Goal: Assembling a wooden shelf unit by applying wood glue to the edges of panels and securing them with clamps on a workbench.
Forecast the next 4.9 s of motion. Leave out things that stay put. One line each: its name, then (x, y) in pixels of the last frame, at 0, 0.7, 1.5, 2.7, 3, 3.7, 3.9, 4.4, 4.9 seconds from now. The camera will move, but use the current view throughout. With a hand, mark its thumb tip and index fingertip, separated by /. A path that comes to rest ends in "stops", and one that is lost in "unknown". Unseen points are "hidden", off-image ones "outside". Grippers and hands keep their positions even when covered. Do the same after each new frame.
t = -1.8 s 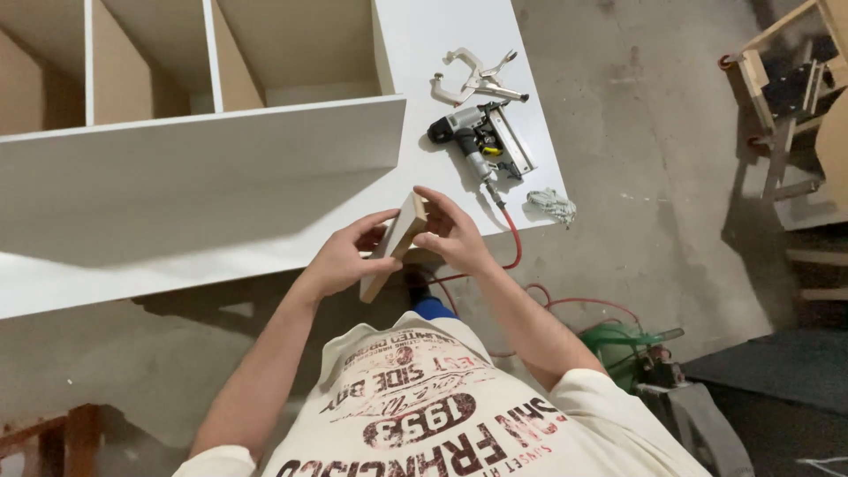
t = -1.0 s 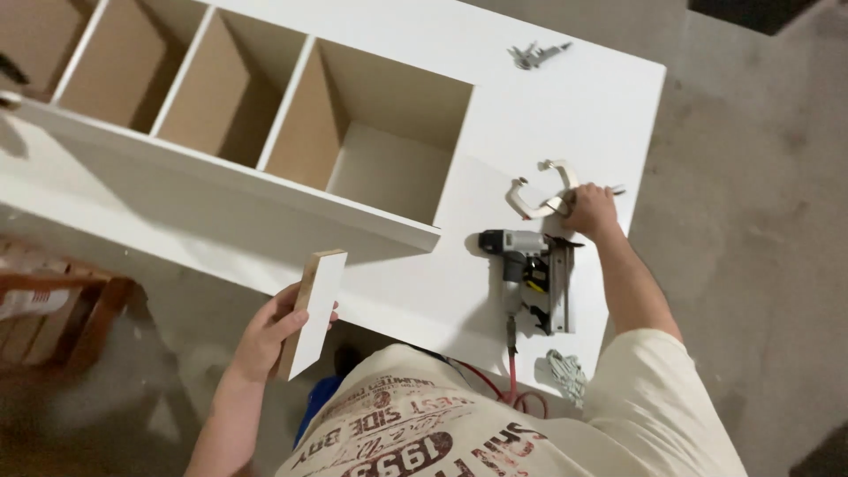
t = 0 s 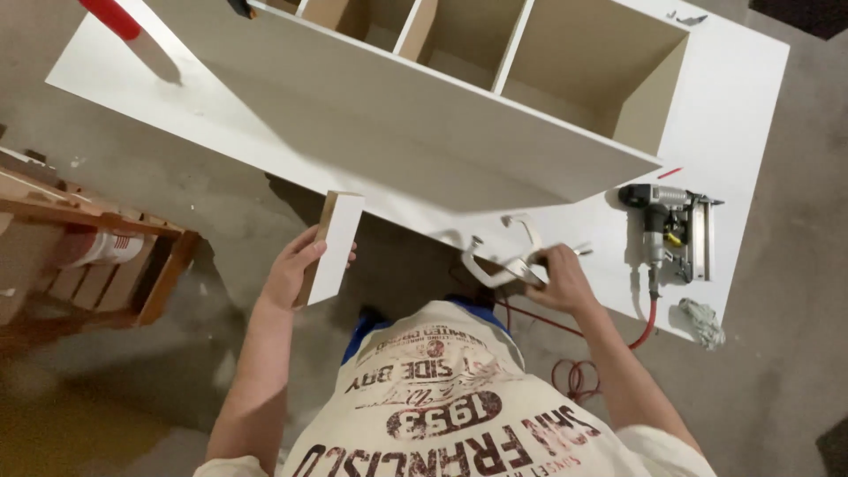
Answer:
small white-faced wood block: (331, 248) (302, 154) outside outside outside (349, 10) (348, 8) (341, 9) (336, 20)
silver locking C-clamp: (525, 265) (457, 214) (419, 195) stops
left hand: (330, 241)/(338, 227) (304, 156)/(318, 140) outside outside outside (352, 14)/(360, 16) (350, 11)/(359, 13) (349, 16)/(363, 24) (354, 27)/(370, 41)
right hand: (528, 289)/(536, 260) (467, 239)/(475, 210) (391, 53)/(390, 50) (388, 55)/(388, 58) (388, 52)/(391, 55) (391, 54)/(390, 53) (382, 47)/(383, 44) (347, 54)/(361, 26) (342, 49)/(354, 26)

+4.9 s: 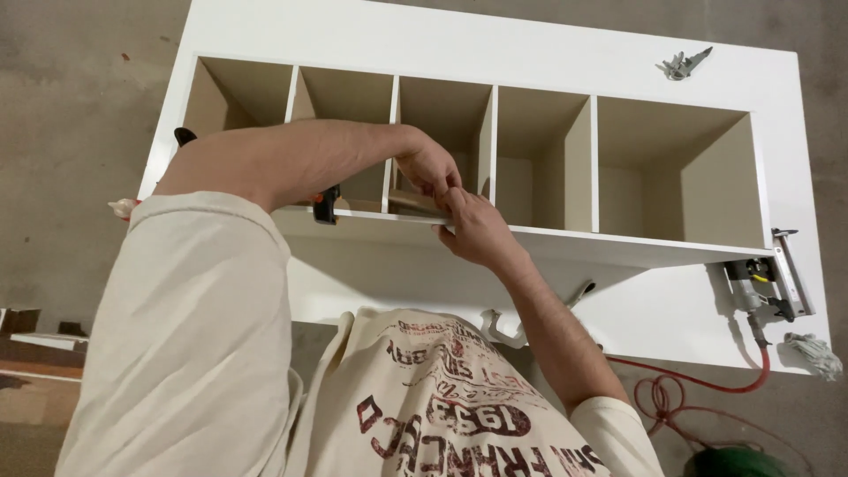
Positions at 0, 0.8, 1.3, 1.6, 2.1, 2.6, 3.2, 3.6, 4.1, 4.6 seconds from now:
small white-faced wood block: (424, 204) (438, 212) (432, 212) (431, 212) (429, 214) (426, 222) (431, 222) (434, 219) (420, 223) (417, 222)
left hand: (441, 205)/(456, 209) (429, 218)/(436, 212) (430, 222)/(438, 214) (430, 221)/(438, 214) (427, 223)/(442, 218) (439, 190)/(461, 136) (167, 225)/(138, 207) (170, 211)/(160, 201) (152, 200)/(159, 207) (254, 268)/(252, 263)
right hand: (438, 232)/(449, 211) (506, 216)/(509, 204) (481, 219)/(477, 212) (482, 219)/(477, 211) (433, 247)/(446, 206) (423, 236)/(437, 224) (427, 241)/(432, 217) (429, 237)/(438, 217) (415, 238)/(429, 218) (415, 239)/(424, 217)

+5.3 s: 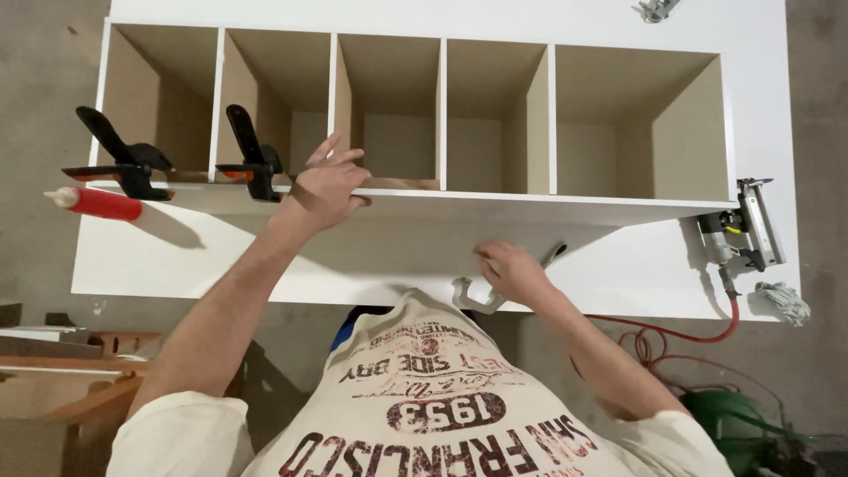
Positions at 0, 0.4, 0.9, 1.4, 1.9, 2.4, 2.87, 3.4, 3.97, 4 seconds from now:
silver locking C-clamp: (496, 294) (513, 285) (530, 299) (472, 183) (452, 164) (447, 162) (449, 162) (446, 170) stops
left hand: (372, 206)/(366, 177) (376, 200)/(370, 173) (375, 198)/(373, 172) (375, 196)/(371, 173) (377, 194)/(375, 168) (375, 195)/(375, 167) (375, 194)/(375, 169) (371, 198)/(368, 175) (333, 240)/(335, 239) (327, 240)/(329, 240)
right hand: (481, 264)/(476, 249) (535, 304)/(529, 271) (546, 328)/(537, 280) (507, 199)/(479, 156) (485, 176)/(471, 141) (475, 153)/(470, 134) (478, 159)/(470, 136) (426, 273)/(428, 271) (479, 255)/(481, 260) (492, 248)/(493, 254)

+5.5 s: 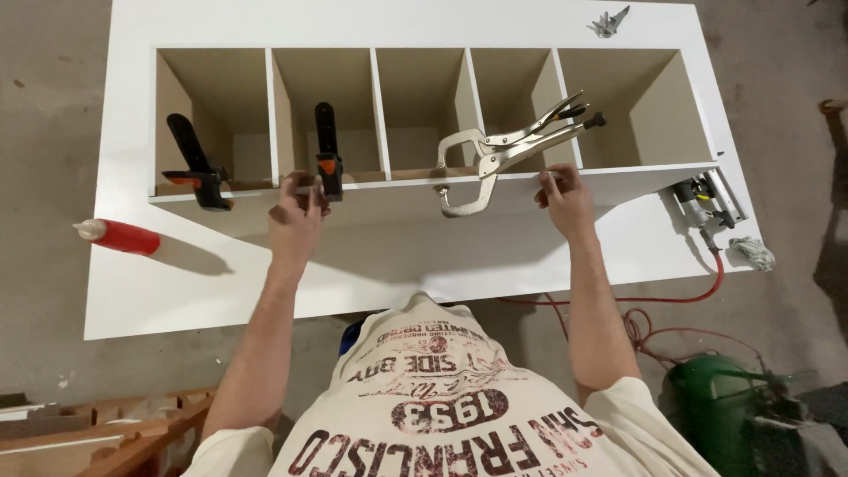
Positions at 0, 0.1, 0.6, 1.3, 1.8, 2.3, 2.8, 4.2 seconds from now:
small white-faced wood block: (435, 174) (435, 173) (435, 172) (445, 248) (435, 300) (433, 325) stops
silver locking C-clamp: (497, 154) (498, 153) (498, 153) (508, 253) (488, 342) (468, 362) (465, 358) (464, 357)
long white wooden panel: (435, 205) (435, 206) (435, 201) (450, 240) (452, 270) (446, 275) (444, 273) (443, 269)
wooden shelf unit with dividers: (431, 113) (431, 113) (431, 113) (431, 113) (431, 113) (431, 113) (431, 113) (432, 143)
left hand: (316, 184)/(317, 181) (318, 185)/(316, 182) (314, 187)/(314, 183) (318, 263)/(315, 264) (319, 335)/(325, 329) (331, 350)/(343, 341) (335, 345)/(344, 338) (345, 345)/(340, 332)
right hand: (541, 171)/(545, 175) (541, 170)/(546, 174) (543, 169)/(545, 173) (551, 226)/(553, 239) (539, 300)/(541, 303) (524, 322)/(523, 329) (519, 316)/(517, 321) (467, 177)/(476, 195)

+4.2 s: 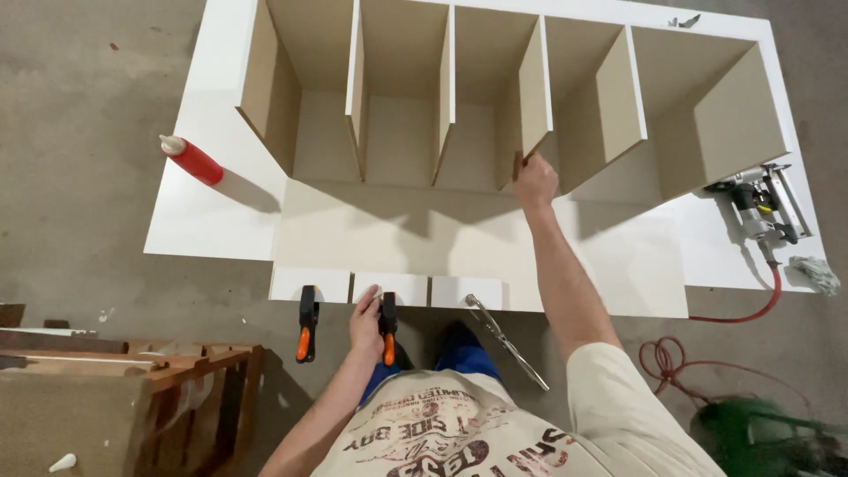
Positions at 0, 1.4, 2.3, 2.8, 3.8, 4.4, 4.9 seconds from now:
small white-faced wood block: (466, 293) (468, 292) (464, 294) (464, 286) (462, 271) (474, 272) (474, 272)
silver locking C-clamp: (493, 329) (481, 315) (477, 315) (486, 320) (487, 302) (504, 306) (504, 306)
long white wooden panel: (480, 248) (476, 245) (471, 248) (471, 245) (476, 229) (569, 234) (569, 234)
wooden shelf unit with dividers: (490, 113) (486, 32) (483, 51) stops
left hand: (378, 300)/(374, 287) (378, 302)/(376, 292) (374, 304)/(373, 296) (374, 291)/(372, 280) (376, 280)/(376, 267) (328, 252)/(324, 251) (205, 146)/(184, 140)
right hand: (520, 150)/(526, 170) outside (545, 119)/(539, 131) (585, 287)/(572, 300) (571, 280)/(567, 284) (572, 305)/(574, 309) (585, 318)/(583, 336)

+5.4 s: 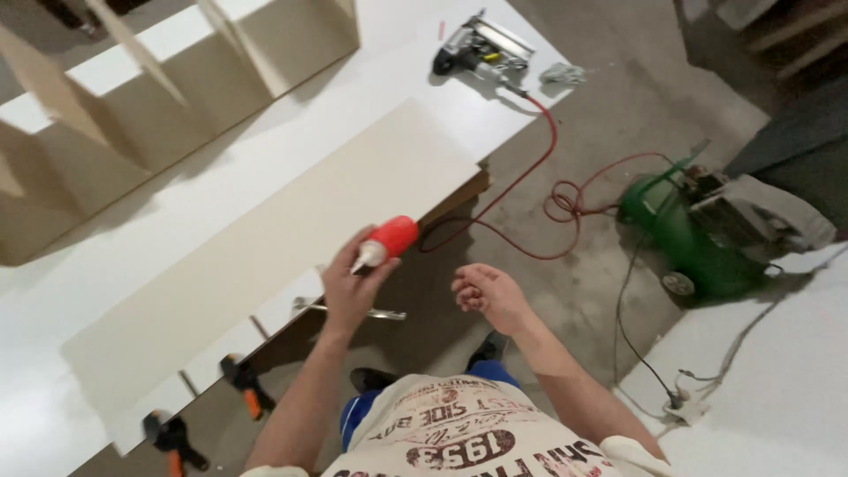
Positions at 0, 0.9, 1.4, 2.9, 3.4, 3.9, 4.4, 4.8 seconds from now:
red glue bottle: (388, 241) (709, 18) outside outside outside outside outside outside
left hand: (397, 260)/(368, 228) (627, 98)/(619, 110) outside outside outside outside outside outside
right hand: (466, 271)/(459, 275) outside/(707, 13) outside outside outside outside outside outside

